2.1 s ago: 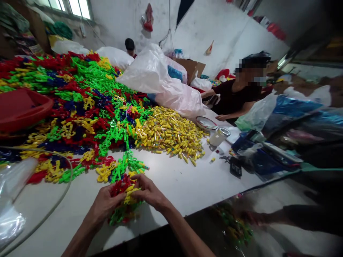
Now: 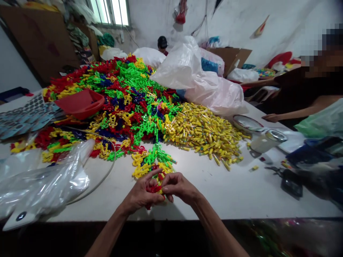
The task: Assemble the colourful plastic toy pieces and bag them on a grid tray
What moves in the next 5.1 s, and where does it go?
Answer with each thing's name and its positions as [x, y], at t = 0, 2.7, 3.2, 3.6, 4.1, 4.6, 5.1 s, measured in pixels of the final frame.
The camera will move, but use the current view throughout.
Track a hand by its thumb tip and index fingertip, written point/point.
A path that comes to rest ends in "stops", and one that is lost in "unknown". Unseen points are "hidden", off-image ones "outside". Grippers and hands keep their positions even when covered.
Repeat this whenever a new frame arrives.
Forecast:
yellow plastic toy piece: hidden hidden [170, 172] [170, 176] [170, 177] [166, 178] [166, 178]
small yellow plastic tube: hidden [261, 159] [187, 173] [180, 175] [177, 178] [173, 178] [171, 179]
right hand: [165, 190]/[164, 189] [266, 156]/[258, 153] [186, 168]/[192, 164] [182, 173]/[185, 171] [180, 176]/[182, 176] [177, 179]/[178, 177] [174, 180]/[175, 178]

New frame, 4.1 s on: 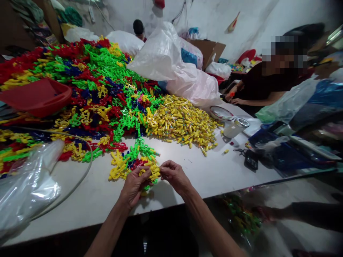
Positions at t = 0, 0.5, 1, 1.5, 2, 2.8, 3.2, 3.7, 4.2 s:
yellow plastic toy piece: [151, 171] [147, 172] [147, 172] [146, 165] hidden hidden hidden hidden hidden
yellow plastic toy piece: hidden hidden hidden hidden hidden hidden [143, 171] [146, 176] [147, 179]
small yellow plastic tube: [158, 170] [154, 171] [152, 173] [151, 164] hidden hidden hidden hidden hidden
left hand: [152, 171]/[150, 169] [149, 169]/[148, 170] [146, 171]/[145, 172] [140, 157]/[139, 153] [142, 168]/[146, 161] [140, 165]/[140, 164] [144, 170]/[144, 165] [145, 171]/[146, 170] [146, 173]/[148, 172]
right hand: [161, 168]/[163, 168] [158, 171]/[159, 169] [155, 173]/[157, 171] [153, 164]/[155, 161] [158, 160]/[159, 161] [157, 163]/[158, 162] [154, 164]/[153, 165] [154, 171]/[153, 170] [154, 175]/[153, 175]

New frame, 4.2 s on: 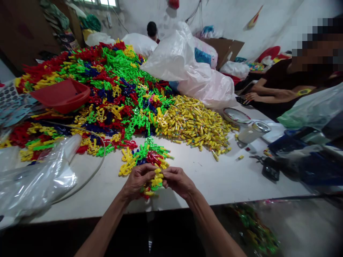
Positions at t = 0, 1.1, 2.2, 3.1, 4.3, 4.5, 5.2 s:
red plastic toy piece: hidden hidden hidden [150, 159] [154, 157] [151, 158] [154, 152]
right hand: [164, 174]/[163, 174] [161, 172]/[161, 173] [185, 143]/[183, 142] [164, 161]/[165, 160] [159, 166]/[161, 163] [159, 163]/[160, 161] [180, 133]/[178, 131]

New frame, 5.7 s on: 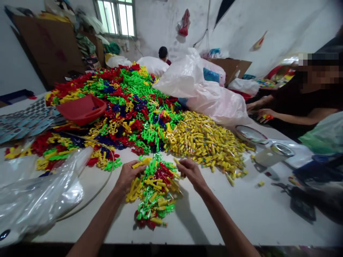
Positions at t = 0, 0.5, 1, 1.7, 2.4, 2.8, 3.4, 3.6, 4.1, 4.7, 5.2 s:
yellow plastic toy piece: [141, 164] [149, 176] [154, 183] [157, 187] [156, 186] [157, 179] [157, 188] [158, 190] [161, 183] [165, 179] [165, 179]
small yellow plastic tube: [176, 162] [166, 177] [163, 188] [164, 189] hidden hidden hidden hidden hidden hidden hidden
left hand: [146, 165]/[145, 164] [156, 179]/[154, 179] [157, 179]/[157, 183] [159, 180]/[156, 183] [160, 180]/[158, 184] [157, 175]/[156, 175] [159, 185]/[158, 188] [161, 187]/[160, 190] [152, 176]/[152, 180] [136, 165]/[139, 165] [157, 180]/[153, 183]
right hand: [177, 164]/[177, 164] [167, 182]/[166, 183] [166, 190]/[163, 188] [167, 194]/[165, 188] [167, 190]/[165, 189] [167, 179]/[166, 180] [167, 191]/[166, 187] [168, 193]/[166, 189] [172, 183]/[170, 184] [196, 159]/[194, 159] [191, 167]/[189, 164]

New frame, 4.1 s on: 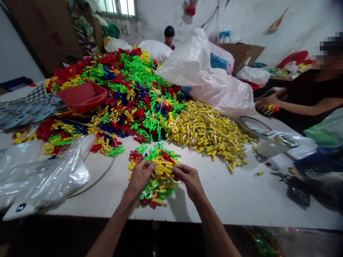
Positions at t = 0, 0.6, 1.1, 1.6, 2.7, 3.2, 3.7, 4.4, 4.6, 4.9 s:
red plastic toy piece: hidden hidden [152, 167] [163, 176] [162, 166] [162, 166] hidden hidden hidden hidden
green plastic toy piece: hidden hidden hidden hidden hidden [141, 143] [162, 172] [161, 177] [160, 165] [165, 165]
small yellow plastic tube: hidden hidden [192, 154] [175, 169] hidden hidden hidden hidden hidden hidden
small yellow plastic tube: hidden hidden hidden hidden hidden [193, 148] [171, 165] [169, 175] [171, 165] hidden
left hand: [154, 161]/[154, 165] [139, 152]/[141, 152] [159, 165]/[155, 168] [169, 180]/[164, 181] [147, 153]/[145, 154] [144, 147]/[141, 147] [166, 175]/[161, 172] [168, 178]/[162, 178] [151, 163]/[149, 164] [135, 163]/[130, 165]
right hand: [173, 168]/[171, 169] [197, 148]/[195, 148] [192, 155]/[190, 152] [177, 168]/[175, 170] [174, 160]/[174, 159] [194, 152]/[193, 153] [174, 167]/[175, 176] [170, 175]/[170, 172] [174, 165]/[174, 164] [184, 157]/[183, 156]

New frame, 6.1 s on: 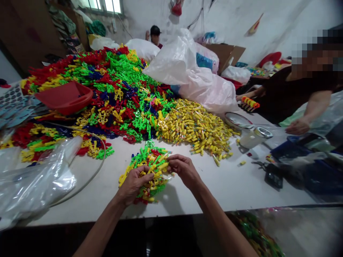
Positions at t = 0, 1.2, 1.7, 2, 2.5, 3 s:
yellow plastic toy piece: [151, 173] [150, 166] [152, 161] [148, 163] stops
green plastic toy piece: hidden hidden hidden [138, 136] [134, 143] [131, 145]
small yellow plastic tube: [165, 166] [153, 163] [157, 159] hidden hidden hidden
small yellow plastic tube: hidden hidden hidden [178, 132] [174, 146] [161, 155]
left hand: [155, 174]/[152, 174] [149, 166]/[147, 165] [152, 161]/[151, 162] [133, 140]/[137, 136] [132, 148]/[134, 142] [128, 146]/[126, 145]
right hand: [168, 163]/[166, 161] [159, 162]/[158, 160] [161, 155]/[160, 153] [179, 140]/[173, 140] [174, 145]/[173, 147] [159, 150]/[160, 152]

